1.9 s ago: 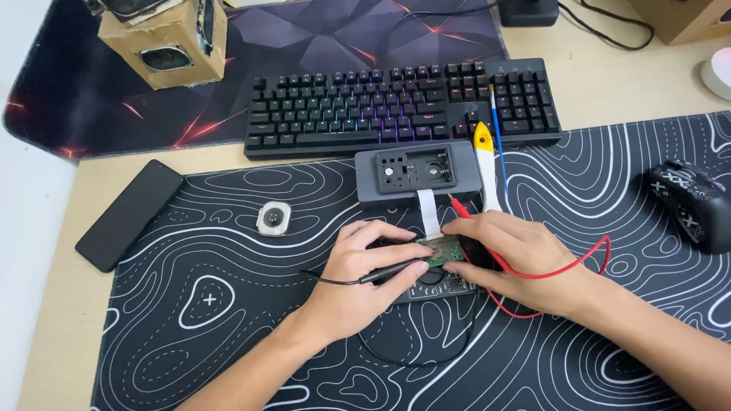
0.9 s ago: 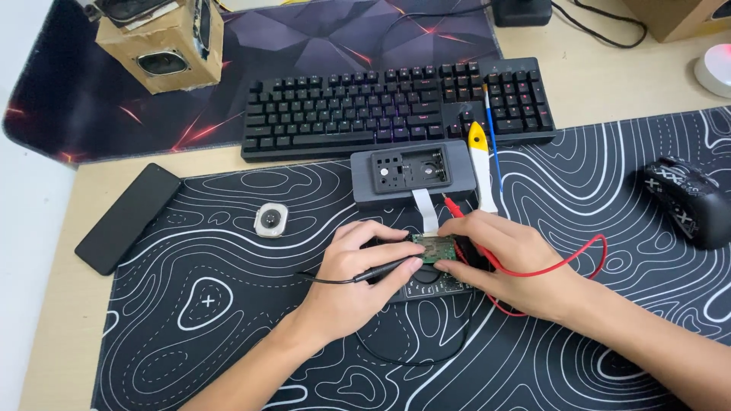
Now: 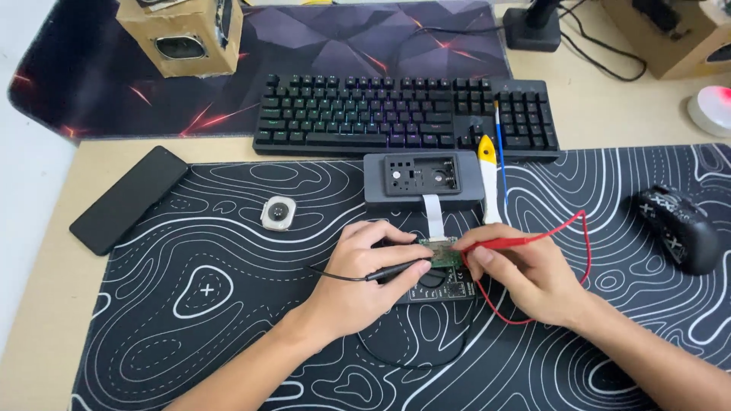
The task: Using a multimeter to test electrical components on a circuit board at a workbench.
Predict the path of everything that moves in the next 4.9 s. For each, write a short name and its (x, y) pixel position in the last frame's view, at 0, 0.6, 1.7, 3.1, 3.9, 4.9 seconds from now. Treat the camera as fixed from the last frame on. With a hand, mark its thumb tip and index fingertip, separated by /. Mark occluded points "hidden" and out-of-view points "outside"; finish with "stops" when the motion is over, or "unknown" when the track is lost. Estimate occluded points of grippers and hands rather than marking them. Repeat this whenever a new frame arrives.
red multimeter probe: (498, 243) (491, 243) (484, 240) stops
right hand: (480, 248)/(453, 244) (484, 244)/(457, 237) (459, 248)/(454, 240) (463, 245)/(453, 237) stops

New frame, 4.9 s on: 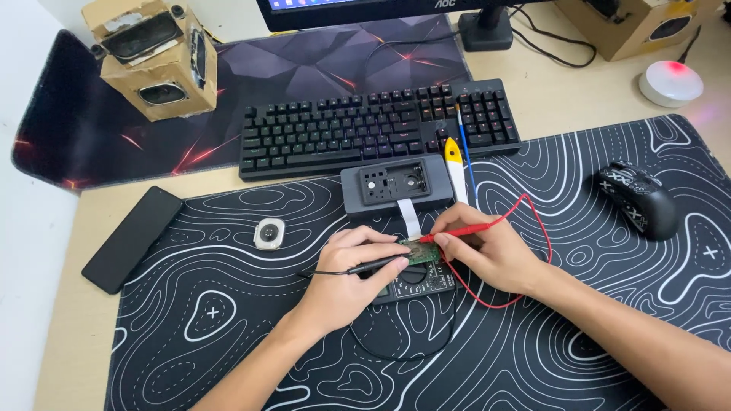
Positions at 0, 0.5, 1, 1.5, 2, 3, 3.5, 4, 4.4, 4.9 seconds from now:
black multimeter probe: (372, 265) (377, 267) (376, 266) (379, 268) (367, 272) (381, 278) stops
right hand: (441, 237)/(432, 231) (438, 240)/(430, 233) (437, 242)/(431, 239) (438, 247)/(433, 240) (434, 244)/(434, 241) (440, 243)/(436, 236) (441, 244)/(438, 241) stops

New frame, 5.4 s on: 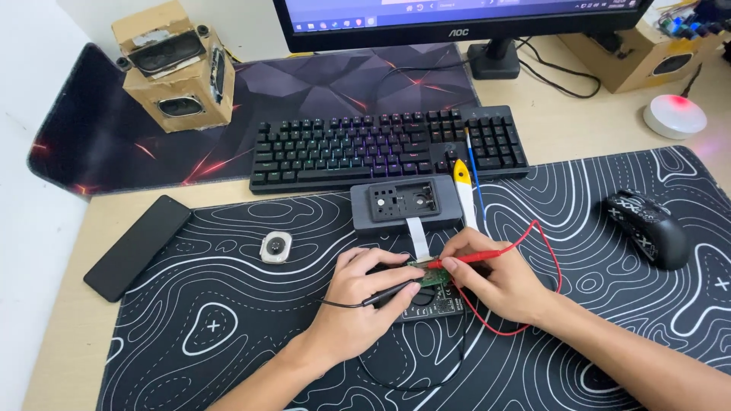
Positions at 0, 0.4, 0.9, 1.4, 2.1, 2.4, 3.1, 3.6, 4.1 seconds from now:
red multimeter probe: (466, 259) (466, 259) (466, 258) (464, 256) (465, 258) (467, 257) (450, 245) (469, 259) (463, 258)
right hand: (447, 263)/(444, 262) (446, 262)/(444, 263) (445, 261)/(443, 263) (444, 259)/(443, 262) (445, 265)/(441, 266) (447, 261)/(442, 263) (427, 256)/(436, 263) (445, 265)/(447, 267) (440, 261)/(440, 265)

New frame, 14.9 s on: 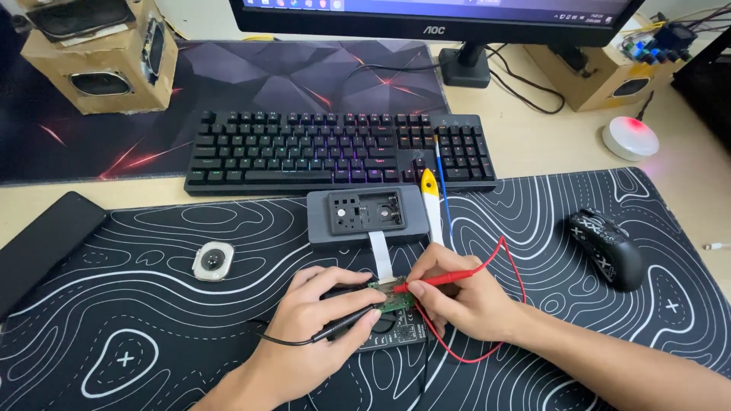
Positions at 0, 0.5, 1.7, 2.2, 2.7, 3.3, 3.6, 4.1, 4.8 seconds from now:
red multimeter probe: (436, 280) (433, 287) (432, 287) (418, 271) (433, 306) (438, 287) stops
right hand: (412, 286)/(412, 287) (411, 292)/(408, 294) (411, 293)/(407, 291) (396, 273)/(399, 287) (407, 307)/(407, 304) (416, 289)/(415, 293) stops

